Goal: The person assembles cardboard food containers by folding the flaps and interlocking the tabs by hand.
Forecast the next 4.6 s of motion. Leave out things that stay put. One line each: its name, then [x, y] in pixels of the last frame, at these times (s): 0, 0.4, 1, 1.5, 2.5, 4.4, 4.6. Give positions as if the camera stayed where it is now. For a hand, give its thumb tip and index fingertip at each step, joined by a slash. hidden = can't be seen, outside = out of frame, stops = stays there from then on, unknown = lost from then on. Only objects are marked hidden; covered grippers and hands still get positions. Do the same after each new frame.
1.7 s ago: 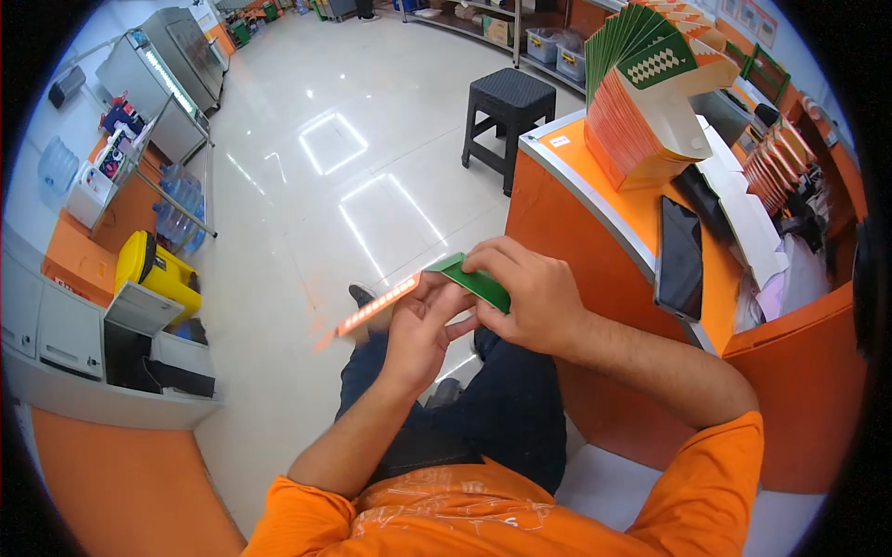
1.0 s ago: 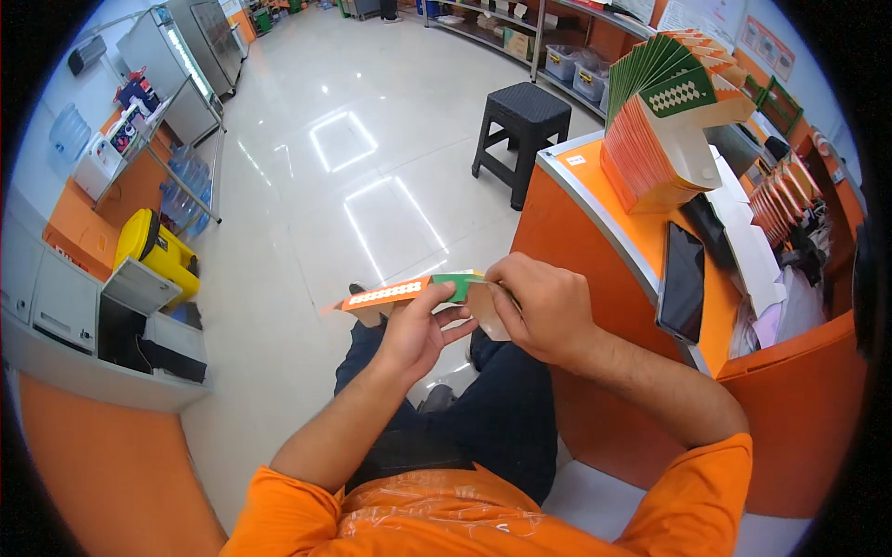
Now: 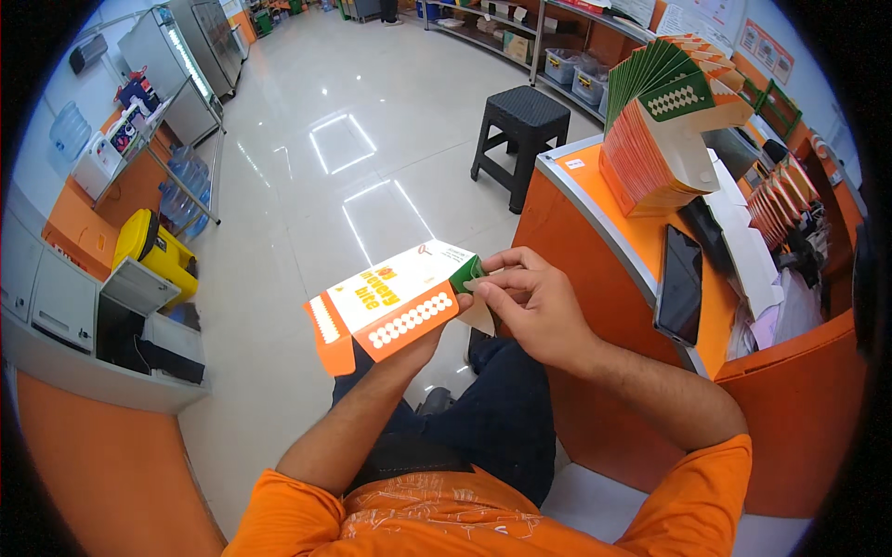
orange, green and white folded cardboard food box: [411, 299] [409, 313] [417, 328] [455, 254] [475, 293] [346, 351] [344, 369]
left hand: [468, 296]/[453, 266] [471, 318]/[458, 275] [466, 346]/[459, 297] [402, 325]/[343, 255] [452, 305]/[414, 262] [414, 357]/[417, 343] [424, 375]/[425, 361]
right hand: [484, 291]/[475, 286] [484, 295]/[482, 290] [479, 310]/[481, 264] [490, 274]/[486, 268] [507, 255]/[501, 225] [437, 338]/[438, 336] [448, 351]/[449, 354]

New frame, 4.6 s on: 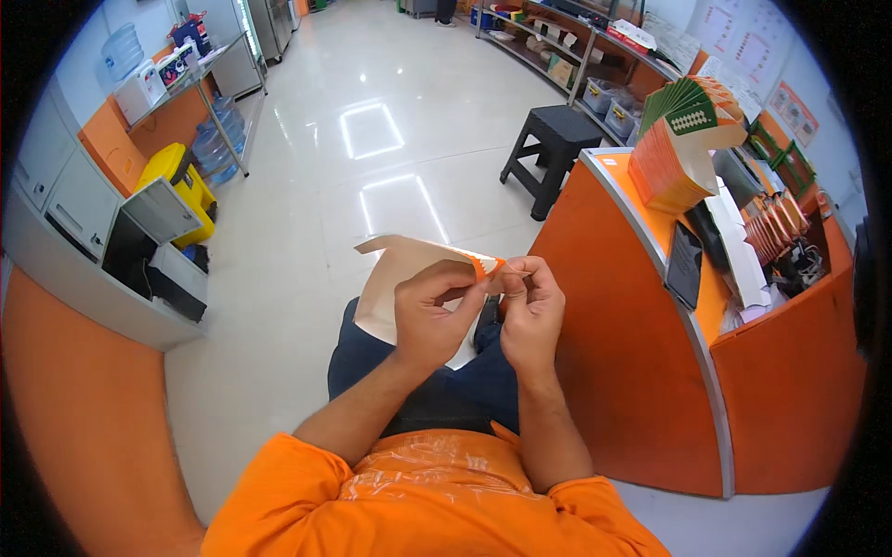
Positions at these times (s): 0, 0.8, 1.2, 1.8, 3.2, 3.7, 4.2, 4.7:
orange, green and white folded cardboard food box: [407, 273] [461, 251] [451, 242] [443, 275] [456, 249] [452, 255] [460, 304] [469, 300]
left hand: [481, 285]/[485, 272] [478, 269]/[483, 257] [480, 264]/[483, 252] [456, 280]/[459, 261] [470, 280]/[475, 252] [469, 288]/[481, 257] [449, 269]/[455, 255] [455, 289]/[471, 262]
right hand: [502, 271]/[502, 275] [506, 262]/[512, 254] [496, 270]/[494, 255] [476, 285]/[471, 268] [479, 270]/[487, 259] [489, 272]/[513, 242] [515, 290]/[530, 261] [485, 279]/[477, 279]

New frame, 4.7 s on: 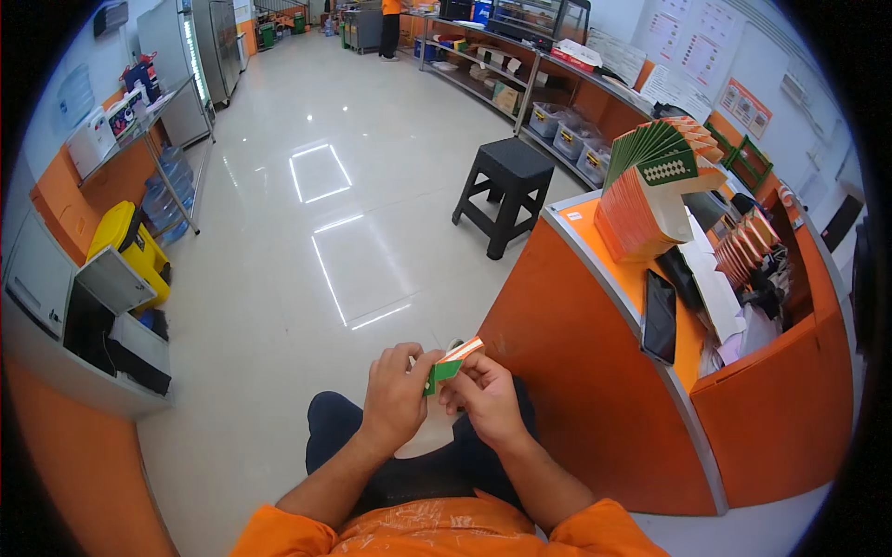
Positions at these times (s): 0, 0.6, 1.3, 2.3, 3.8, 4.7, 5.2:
left hand: [424, 379]/[438, 351] [417, 377]/[421, 360] [415, 379]/[417, 365] [424, 378]/[425, 367] [421, 386]/[421, 375] [423, 386]/[425, 371] [428, 379]/[430, 368]
right hand: [455, 368]/[446, 366] [454, 370]/[452, 364] [451, 374]/[454, 368] stops

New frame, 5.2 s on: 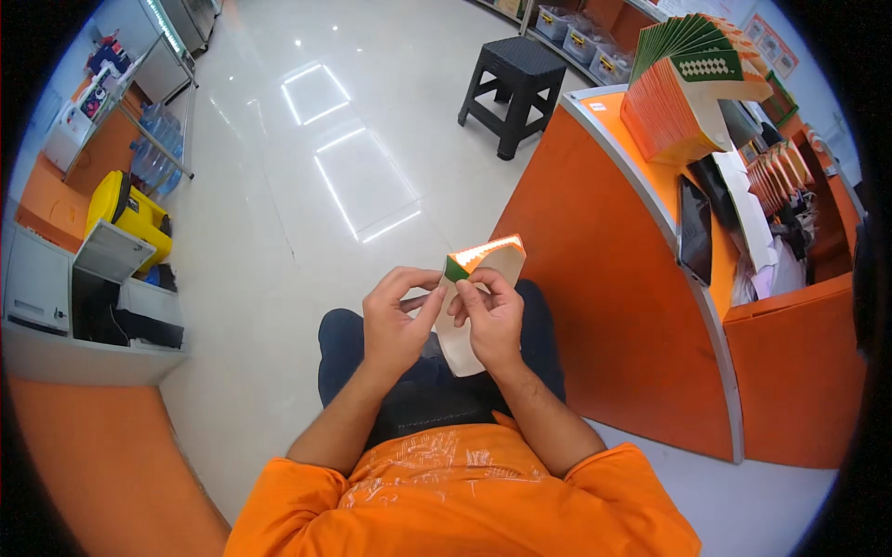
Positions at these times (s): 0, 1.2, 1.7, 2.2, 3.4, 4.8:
orange, green and white folded cardboard food box: [460, 299] [462, 301] [451, 299] [447, 287] [467, 280] [464, 300]
left hand: [439, 289]/[440, 277] [433, 282]/[435, 276] [427, 278]/[422, 276] [428, 279]/[425, 273] [440, 287]/[448, 279] [446, 286]/[430, 283]
right hand: [459, 285]/[459, 280] [475, 282]/[483, 281] [441, 305]/[449, 300] [456, 298]/[467, 292] [457, 287]/[453, 277] [448, 287]/[452, 282]

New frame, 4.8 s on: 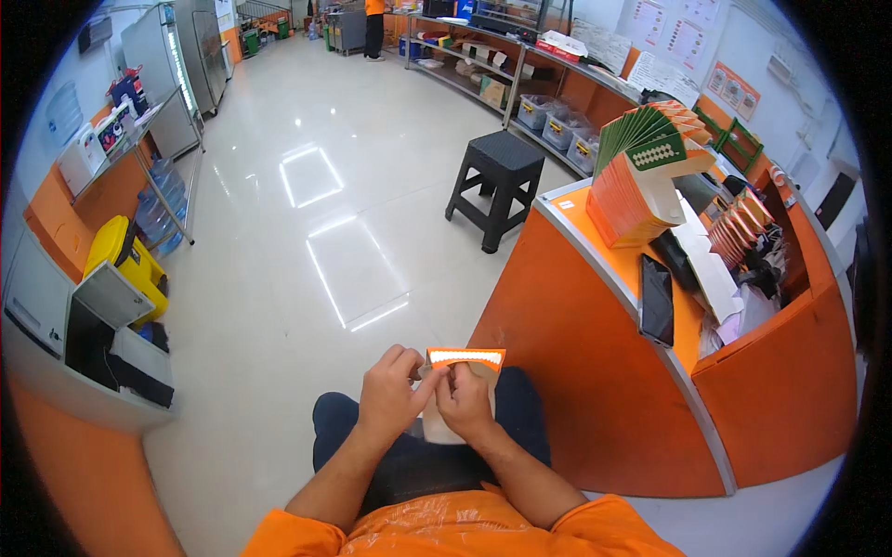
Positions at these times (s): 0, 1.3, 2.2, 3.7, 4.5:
orange, green and white folded cardboard food box: [453, 383] [456, 389] [482, 369] [633, 167] [646, 178]
left hand: [437, 371]/[423, 369] [429, 355]/[425, 350] [466, 319]/[463, 314] [635, 157]/[591, 127] [485, 278]/[455, 248]
right hand: [438, 372]/[441, 368] [486, 341]/[487, 336] [514, 375]/[506, 356] [652, 195]/[657, 184] [667, 257]/[678, 240]

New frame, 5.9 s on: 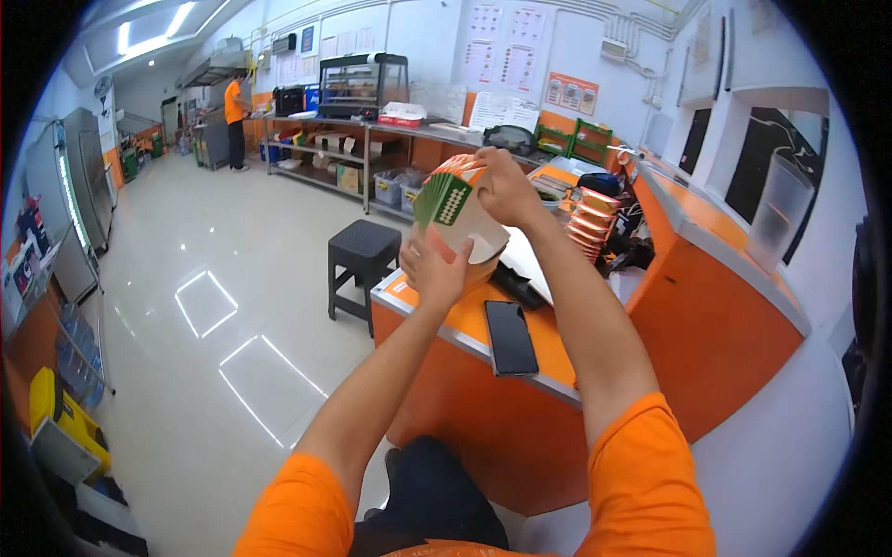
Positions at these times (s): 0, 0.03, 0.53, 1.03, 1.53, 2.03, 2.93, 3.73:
flat yellow, orange and green cardboard box blank: [524, 262] [524, 262] [524, 262] [524, 262] [543, 269] [542, 266] [267, 316] [291, 420]
left hand: [481, 248]/[421, 218] [485, 251]/[437, 219] [482, 261]/[480, 261] [475, 267]/[474, 263] [462, 292]/[473, 256] [316, 458]/[297, 445] [263, 439]/[277, 426] [295, 433]/[306, 406]
right hand: [486, 186]/[480, 158] [487, 188]/[481, 157] [490, 205]/[511, 183] [479, 239]/[486, 235] [509, 279]/[517, 252] [542, 248]/[547, 242] [459, 290]/[457, 304] [313, 450]/[307, 406]

